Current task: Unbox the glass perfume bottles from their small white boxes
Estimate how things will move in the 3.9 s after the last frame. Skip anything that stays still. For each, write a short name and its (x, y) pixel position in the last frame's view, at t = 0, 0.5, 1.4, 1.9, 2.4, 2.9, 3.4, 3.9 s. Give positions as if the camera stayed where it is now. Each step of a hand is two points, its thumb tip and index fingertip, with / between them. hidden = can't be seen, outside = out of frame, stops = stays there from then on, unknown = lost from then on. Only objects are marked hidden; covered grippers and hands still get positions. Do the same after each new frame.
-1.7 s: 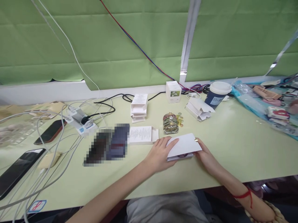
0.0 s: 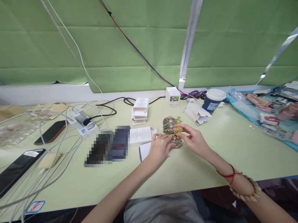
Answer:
white cardboard box insert: (150, 152) (150, 152) (150, 152) (157, 153) (157, 154) (157, 157) (169, 165) (208, 104)
left hand: (174, 143)/(173, 141) (172, 142)/(171, 135) (169, 139)/(171, 134) (167, 169)/(159, 143) (158, 164)/(156, 148) (155, 166)/(154, 152) (166, 177)/(163, 156) (149, 148)/(142, 129)
right hand: (179, 135)/(174, 129) (182, 134)/(183, 129) (173, 132)/(171, 128) (186, 136)/(187, 134) (184, 136)/(185, 135) (182, 134)/(182, 134) (177, 153)/(174, 139) (213, 114)/(212, 103)

